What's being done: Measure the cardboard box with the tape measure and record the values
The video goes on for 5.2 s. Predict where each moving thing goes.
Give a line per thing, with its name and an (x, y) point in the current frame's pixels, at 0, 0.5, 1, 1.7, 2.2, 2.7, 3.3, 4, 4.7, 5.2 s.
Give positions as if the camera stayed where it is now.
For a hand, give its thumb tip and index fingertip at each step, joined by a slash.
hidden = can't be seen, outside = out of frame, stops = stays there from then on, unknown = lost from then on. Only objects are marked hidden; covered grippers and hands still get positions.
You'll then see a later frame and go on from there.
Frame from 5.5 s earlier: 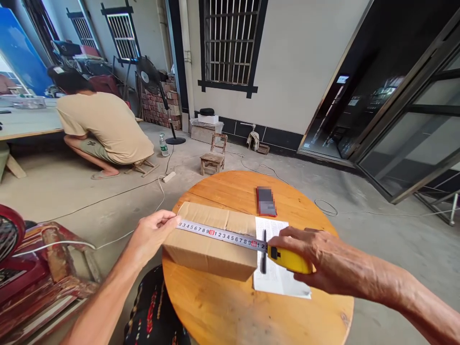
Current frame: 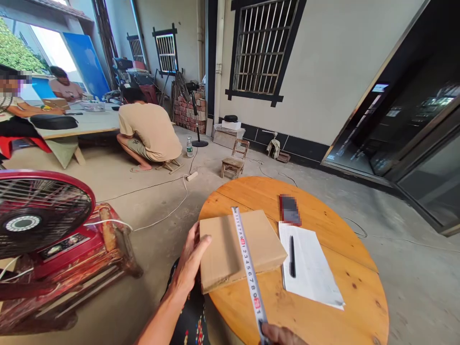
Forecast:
brown cardboard box: (239, 249) (240, 252) (236, 240) (223, 219) stops
yellow tape measure: hidden (294, 242) (297, 274) (287, 312) outside (292, 339) (231, 245) (228, 215) stops
black pen: (293, 256) (293, 256) (293, 256) (293, 256) (293, 256) (293, 256) (293, 256) (303, 261) (321, 261) (396, 308)
left hand: (208, 234)/(205, 220) (208, 252)/(206, 233) (208, 255)/(197, 234) (201, 256)/(198, 235) (182, 243)/(174, 234) (180, 246)/(174, 232) (217, 237)/(226, 223) (230, 259)/(217, 225) (226, 236)/(222, 214) (248, 286)/(249, 262)

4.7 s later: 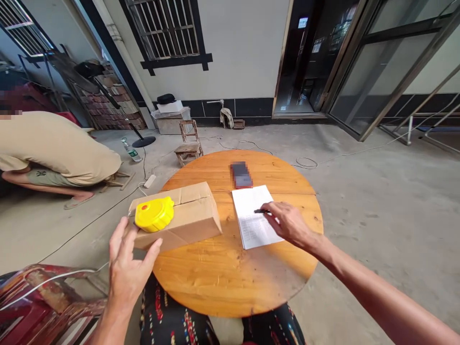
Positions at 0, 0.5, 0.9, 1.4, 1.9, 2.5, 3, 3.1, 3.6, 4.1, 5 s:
black pen: (263, 211) (315, 221) (322, 234) (294, 228) (301, 231) (301, 233) (279, 241) (275, 239) (264, 238) stops
left hand: (160, 239)/(141, 220) (196, 273)/(181, 255) (262, 252)/(269, 245) (256, 255)/(263, 246) (248, 256)/(254, 246) (247, 259)/(250, 246) (247, 258)/(249, 245) stops
right hand: (267, 214)/(262, 213) (312, 218)/(310, 224) (317, 232)/(309, 233) (289, 234)/(284, 232) (294, 234)/(290, 230) (295, 235)/(293, 231) (264, 238)/(262, 239) (259, 238)/(260, 242) (252, 238)/(252, 247) stops

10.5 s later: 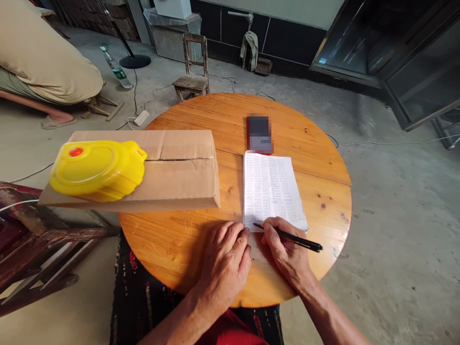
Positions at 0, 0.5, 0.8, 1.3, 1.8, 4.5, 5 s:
yellow tape measure: (98, 171) (98, 171) (98, 171) (98, 171) (98, 171) (262, 229) (200, 137)
black pen: (288, 237) (296, 240) (301, 241) (279, 228) stops
left hand: (246, 244)/(251, 232) (244, 244)/(252, 232) (244, 244)/(253, 234) (243, 248)/(254, 238) (240, 262)/(250, 256) outside (64, 179)/(82, 155)
right hand: (266, 225)/(262, 232) (270, 226)/(266, 233) (276, 224)/(273, 219) (286, 215)/(270, 204) (302, 216)/(291, 205) (286, 252)/(218, 199) (201, 138)/(190, 156)

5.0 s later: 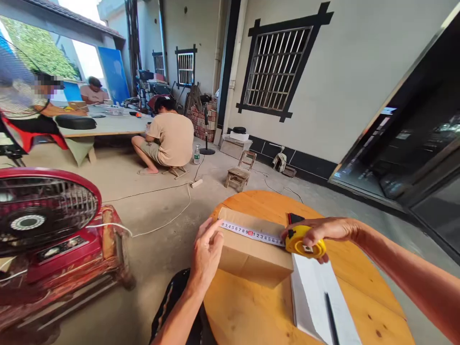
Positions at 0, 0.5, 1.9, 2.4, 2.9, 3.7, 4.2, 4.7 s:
yellow tape measure: (305, 241) (325, 250) hidden hidden (314, 283) hidden hidden outside
left hand: (218, 233)/(223, 222) (220, 233)/(221, 223) (223, 247)/(226, 226) (223, 251)/(216, 220) (213, 240)/(208, 228) (223, 265)/(223, 244) (206, 252)/(205, 231) (214, 261)/(215, 245)
right hand: (310, 243)/(290, 244) (329, 254)/(303, 251) unknown

